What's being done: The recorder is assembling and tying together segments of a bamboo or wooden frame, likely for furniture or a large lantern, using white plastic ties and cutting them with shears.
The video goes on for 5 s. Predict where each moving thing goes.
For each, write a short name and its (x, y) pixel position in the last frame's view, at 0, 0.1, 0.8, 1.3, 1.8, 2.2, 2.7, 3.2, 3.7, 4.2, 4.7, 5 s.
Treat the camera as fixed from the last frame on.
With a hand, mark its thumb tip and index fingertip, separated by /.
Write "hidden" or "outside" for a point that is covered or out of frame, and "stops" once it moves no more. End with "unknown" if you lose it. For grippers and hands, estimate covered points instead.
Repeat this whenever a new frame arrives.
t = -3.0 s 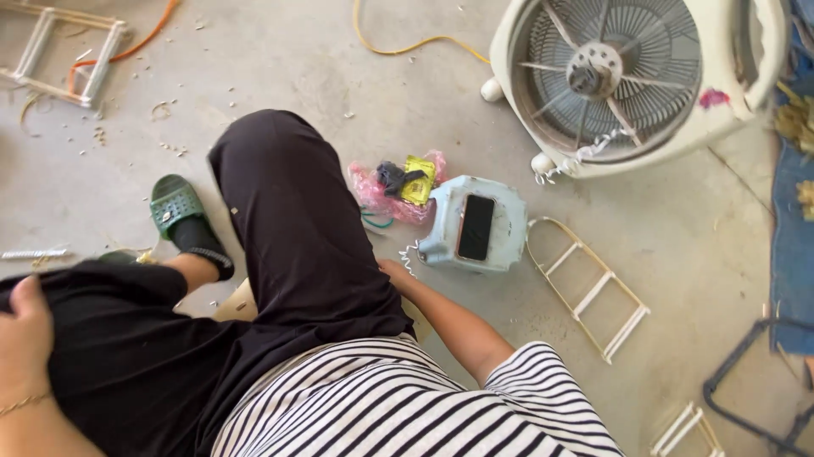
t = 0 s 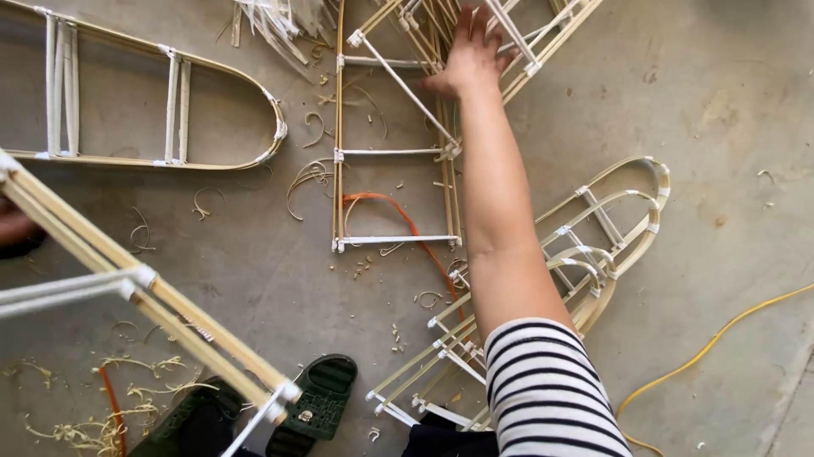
arched bamboo frame pair with white ties: hidden hidden hidden (627, 378) (627, 378) (611, 359) outside outside outside outside outside outside
bunch of thin bamboo frames: (471, 38) (469, 37) (562, 108) (533, 244) stops
right hand: (422, 82)/outside (424, 84)/(479, 2) (546, 151)/(568, 109) (523, 365)/(548, 313) (594, 335)/(610, 341) (549, 335)/(605, 347) outside outside outside outside outside/(509, 455) (520, 420)/(552, 421)

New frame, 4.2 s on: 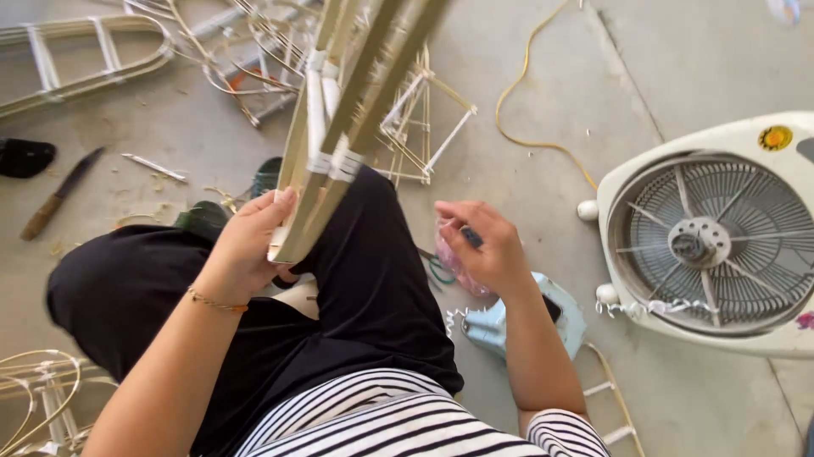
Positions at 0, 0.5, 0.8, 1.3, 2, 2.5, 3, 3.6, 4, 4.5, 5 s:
arched bamboo frame pair with white ties: (343, 102) (290, 187) (277, 124) (279, 57) (359, 16) (422, 0) (248, 39) (404, 18) (273, 48) (263, 40) (274, 45)
dark grey work glove with red cuff: (487, 252) (487, 252) (487, 252) (499, 180) (289, 130) (296, 119) (295, 148) (298, 160) (315, 116) (304, 151) (315, 134)
left hand: (287, 186)/(316, 192) (260, 201)/(294, 202) (284, 219)/(314, 222) (241, 168)/(240, 172) (190, 194)/(237, 165) (267, 154)/(282, 139) (268, 140)/(283, 135) (272, 149)/(288, 130) (273, 152)/(282, 147) (289, 160)/(290, 159) (300, 184)/(301, 165)
right hand: (447, 228)/(444, 206) (474, 277)/(476, 270) (481, 259)/(502, 245) (521, 173)/(512, 169) (291, 125)/(299, 127) (296, 92)/(307, 92) (283, 142)/(281, 135) (285, 146)/(288, 125) (313, 102)/(308, 88) (290, 147)/(294, 131) (301, 136)/(301, 124)

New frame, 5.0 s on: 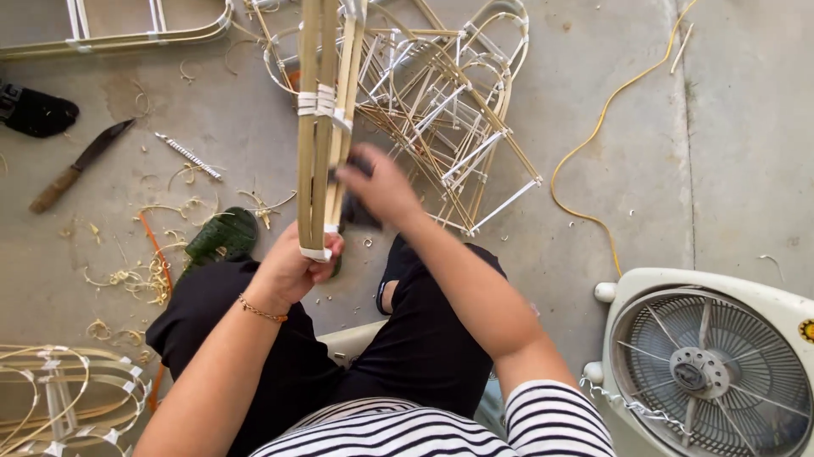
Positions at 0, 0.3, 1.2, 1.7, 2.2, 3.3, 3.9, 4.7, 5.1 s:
arched bamboo frame pair with white ties: (328, 95) (341, 98) (347, 101) (312, 108) (355, 107) (419, 67) (407, 66) (422, 51) (409, 61)
dark grey work glove with red cuff: (356, 188) (350, 190) (349, 197) (341, 242) (331, 221) (343, 205) (325, 229) (354, 160) (347, 203)
left hand: (333, 235)/(336, 211) (329, 234)/(334, 212) (325, 236)/(328, 216) (317, 225)/(319, 216) (318, 224)/(327, 189) (322, 225)/(333, 193) (315, 218)/(325, 182) (318, 223)/(330, 184) (319, 222)/(329, 188)
right hand: (339, 178)/(339, 163) (344, 162)/(344, 150) (340, 166)/(342, 162) (325, 207)/(324, 189) (322, 191)/(324, 177) (343, 167)/(338, 150) (322, 182)/(320, 167) (353, 140)/(346, 138) (341, 167)/(336, 153)

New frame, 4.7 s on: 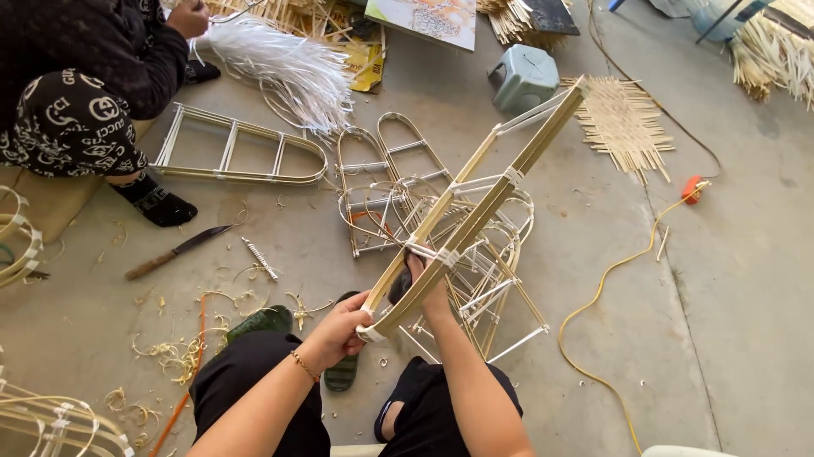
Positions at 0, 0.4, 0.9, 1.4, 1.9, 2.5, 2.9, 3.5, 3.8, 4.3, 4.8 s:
arched bamboo frame pair with white ties: (471, 209) (461, 214) (471, 216) (430, 213) (435, 250) (379, 237) (393, 244) (377, 235) (389, 237) (378, 239) (387, 242)
dark grey work glove with red cuff: (403, 279) (389, 315) (385, 338) (421, 277) (376, 287) (388, 312) (395, 308) (403, 284) (385, 310) (383, 307) (402, 270)
left hand: (368, 319)/(384, 291) (368, 319)/(382, 295) (362, 322)/(375, 296) (357, 318)/(375, 300) (365, 298)/(372, 306) (361, 293)/(369, 299) (369, 302)/(377, 301) (361, 291)/(371, 301) (363, 297)/(368, 305) (359, 302)/(365, 313) (363, 313)/(367, 324)
right hand: (407, 263)/(400, 263) (392, 283)/(389, 273) (386, 291)/(383, 287) (436, 241)/(425, 239) (379, 281)/(378, 279) (380, 285)/(385, 286) (391, 278)/(393, 270) (407, 277)/(402, 263) (378, 285)/(385, 283) (381, 265)/(398, 270) (398, 252)/(400, 255)

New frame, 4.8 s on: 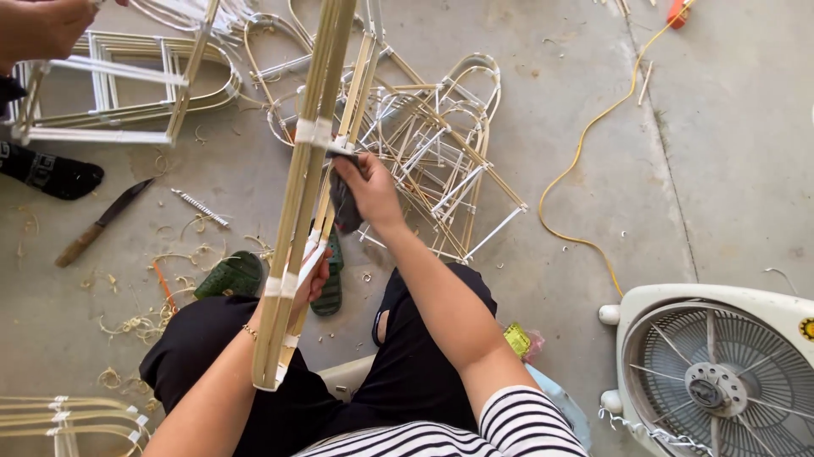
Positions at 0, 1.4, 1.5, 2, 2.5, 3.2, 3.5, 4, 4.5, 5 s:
arched bamboo frame pair with white ties: (318, 165) (332, 179) (349, 180) (340, 178) (341, 180) (350, 187) (296, 170) (396, 248) (212, 275) (298, 254)
dark grey work glove with red cuff: (345, 193) (357, 209) (356, 234) (346, 265) (358, 211) (363, 222) (385, 205) (360, 196) (395, 178) (346, 234)
left hand: (316, 252)/(324, 260) (315, 251)/(328, 254) (323, 256)/(334, 251) (323, 252)/(331, 253) (320, 252)/(331, 259) (318, 248)/(329, 257) (314, 250)/(323, 261) (311, 268)/(337, 260) (328, 235)/(334, 240) (315, 252)/(325, 249)
right hand: (332, 175)/(339, 176) (347, 181)/(342, 188) (346, 190)/(338, 196) (340, 205)/(335, 204) (360, 173)/(344, 182) (351, 180)/(336, 186) (379, 174)/(362, 167) (357, 170)/(349, 178) (411, 125)/(398, 133) (335, 215)/(341, 188)

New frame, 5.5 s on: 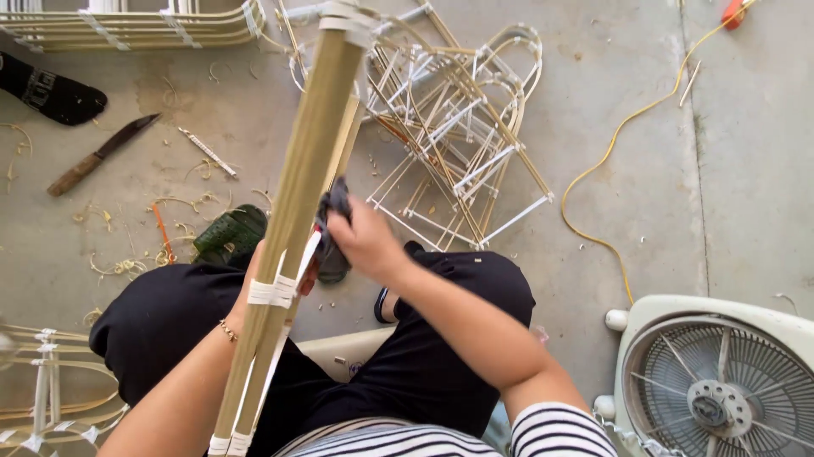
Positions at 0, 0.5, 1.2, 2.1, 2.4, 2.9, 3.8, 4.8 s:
arched bamboo frame pair with white ties: (295, 228) (299, 229) (282, 237) (261, 254) (254, 213) (384, 244) (323, 231) (340, 239)
dark grey work glove with red cuff: (333, 231) (374, 165) (360, 182) (372, 151) (425, 196) (332, 232) (369, 203) (363, 146)
left hand: (303, 231)/(320, 238) (301, 238)/(317, 249) (321, 253)/(323, 257) (311, 243)/(324, 245) (241, 176)/(246, 180) (290, 226)/(310, 213) (332, 232)/(338, 223) (333, 241)/(336, 226)
right hand: (341, 193)/(343, 179) (368, 150)/(363, 145) (361, 158)/(357, 162) (373, 144)/(361, 132) (438, 156)/(377, 143) (338, 203)/(319, 200) (352, 186)/(346, 188) (349, 168)/(349, 167)

